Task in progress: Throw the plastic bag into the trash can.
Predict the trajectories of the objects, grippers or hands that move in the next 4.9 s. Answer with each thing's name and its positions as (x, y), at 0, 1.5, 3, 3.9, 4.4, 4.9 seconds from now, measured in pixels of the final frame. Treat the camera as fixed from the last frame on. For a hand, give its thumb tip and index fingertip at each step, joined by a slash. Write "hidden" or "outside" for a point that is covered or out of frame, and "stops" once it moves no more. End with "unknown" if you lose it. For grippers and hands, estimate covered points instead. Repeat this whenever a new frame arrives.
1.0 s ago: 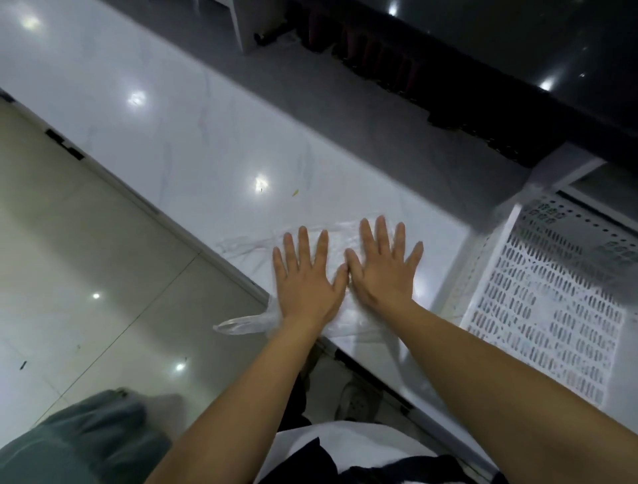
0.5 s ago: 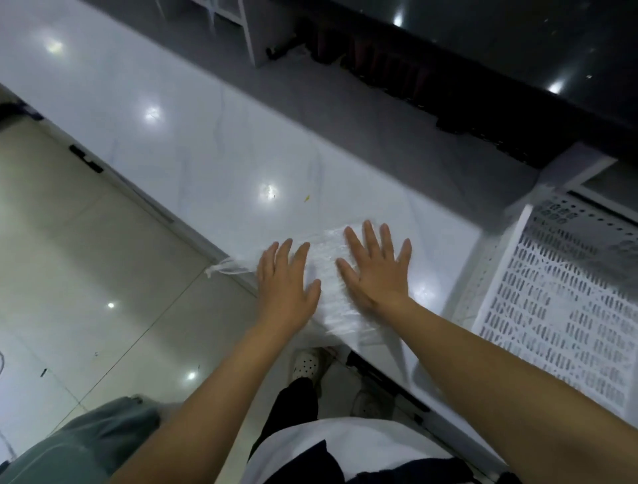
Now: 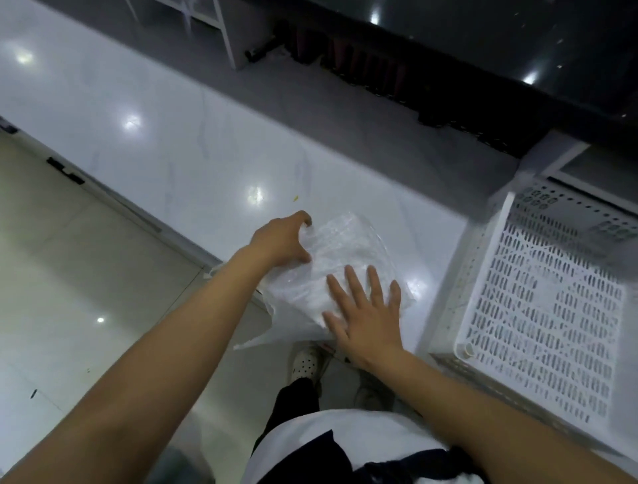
translucent white plastic bag: (327, 274) (346, 302) (340, 266) (343, 275) (334, 283) (337, 276)
left hand: (310, 259)/(310, 225) (349, 295)/(333, 265) (326, 270)/(329, 239) (353, 293)/(356, 261) (332, 304)/(338, 272) (335, 237)/(335, 242)
right hand: (329, 311)/(332, 275) (358, 270)/(366, 242) (340, 293)/(353, 260) (361, 250)/(371, 224) (369, 258)/(384, 233) (374, 259)/(389, 236)

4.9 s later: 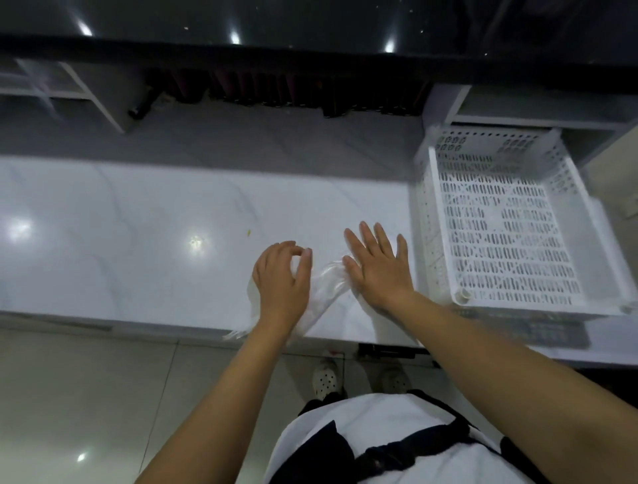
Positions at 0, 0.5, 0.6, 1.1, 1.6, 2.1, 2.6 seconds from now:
translucent white plastic bag: (324, 286) (331, 290) (329, 289) (381, 283) (620, 312) outside outside
left hand: (307, 252)/(308, 256) (333, 287)/(326, 255) (329, 280)/(329, 251) (408, 250)/(404, 216) outside outside outside
right hand: (348, 255)/(351, 228) (352, 258)/(355, 231) (348, 256)/(354, 229) (409, 273)/(398, 243) outside/(637, 278) outside outside

